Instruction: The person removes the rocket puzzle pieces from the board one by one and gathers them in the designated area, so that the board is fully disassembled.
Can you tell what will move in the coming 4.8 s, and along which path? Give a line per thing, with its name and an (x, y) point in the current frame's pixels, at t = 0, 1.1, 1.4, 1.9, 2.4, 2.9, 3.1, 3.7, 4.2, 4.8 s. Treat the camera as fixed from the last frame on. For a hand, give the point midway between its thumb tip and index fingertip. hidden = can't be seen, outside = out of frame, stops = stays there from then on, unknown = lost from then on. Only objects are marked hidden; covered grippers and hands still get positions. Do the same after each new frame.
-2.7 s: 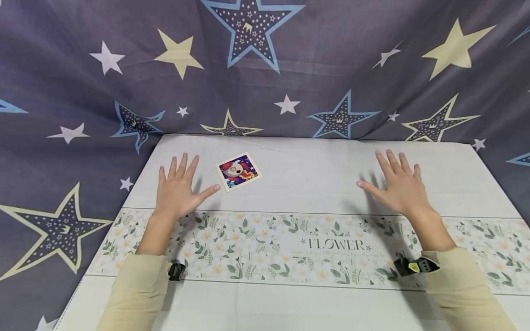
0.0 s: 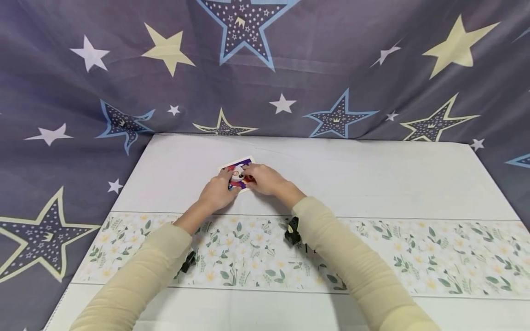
wooden puzzle board: (239, 175) (270, 199) (276, 210) (283, 218) (283, 216) (284, 211) stops
red, white and purple puzzle piece: (237, 166) (270, 189) (276, 198) (282, 206) (282, 204) (283, 200) stops
left hand: (231, 178) (259, 200) (265, 210) (270, 220) (270, 218) (272, 213) (273, 212) (280, 212) (284, 215) (282, 217)
right hand: (239, 179) (269, 203) (277, 212) (283, 222) (284, 221) (287, 213) (290, 210) (290, 206) unknown

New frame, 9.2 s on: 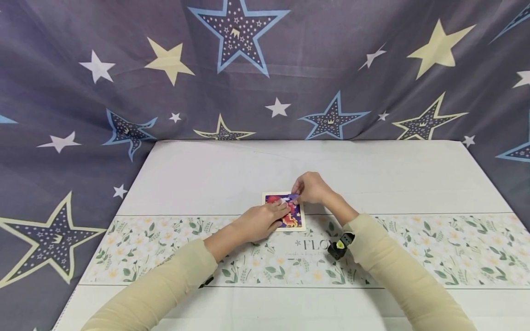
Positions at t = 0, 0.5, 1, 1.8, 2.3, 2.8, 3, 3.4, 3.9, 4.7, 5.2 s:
purple corner puzzle piece: (295, 198) (294, 198) (294, 198) (293, 198) (293, 198) (294, 197) (297, 198) (302, 198) (319, 199) (343, 199) (353, 199)
right hand: (289, 199) (290, 198) (290, 196) (289, 195) (289, 195) (292, 195) (294, 195) (300, 195) (317, 195) (341, 194) (350, 193)

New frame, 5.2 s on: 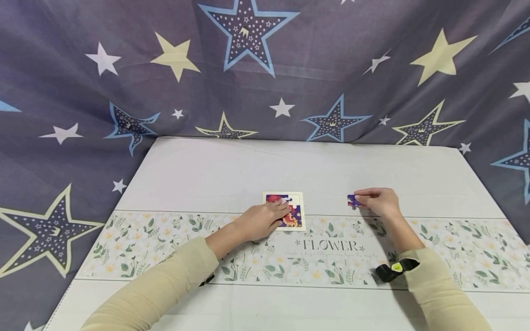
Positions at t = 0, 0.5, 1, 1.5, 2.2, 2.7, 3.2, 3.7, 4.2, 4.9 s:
right hand: (351, 195) (358, 195) (359, 195) (358, 195) (358, 194) (347, 189) (311, 189) (287, 199) stops

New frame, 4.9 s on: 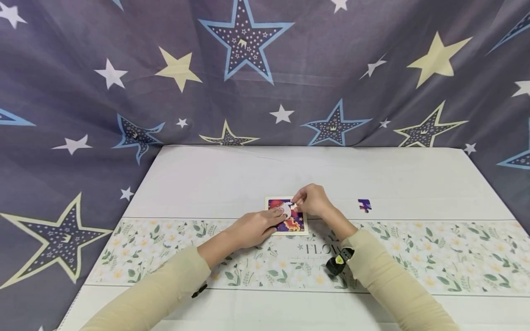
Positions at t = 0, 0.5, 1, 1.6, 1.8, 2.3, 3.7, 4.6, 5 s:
red, white and purple puzzle piece: (287, 203) (286, 203) (286, 203) (285, 203) (286, 203) (286, 203) (295, 204) (327, 205) (340, 204)
right hand: (289, 207) (287, 205) (285, 200) (285, 199) (283, 200) (282, 200) (295, 200) (325, 200) (339, 198)

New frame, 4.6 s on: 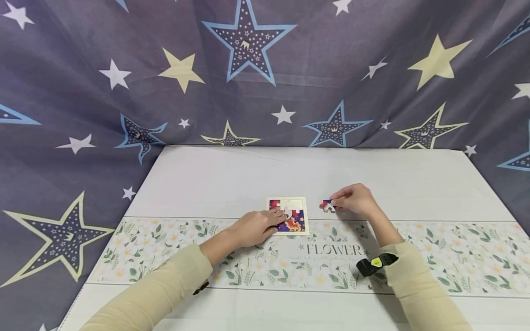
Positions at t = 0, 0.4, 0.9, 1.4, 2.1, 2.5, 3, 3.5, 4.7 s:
red, white and purple puzzle piece: (328, 205) (341, 204) (344, 205) stops
right hand: (326, 200) (340, 198) (342, 199) (343, 200) (343, 199) (332, 196) (301, 202) (295, 203) (277, 203)

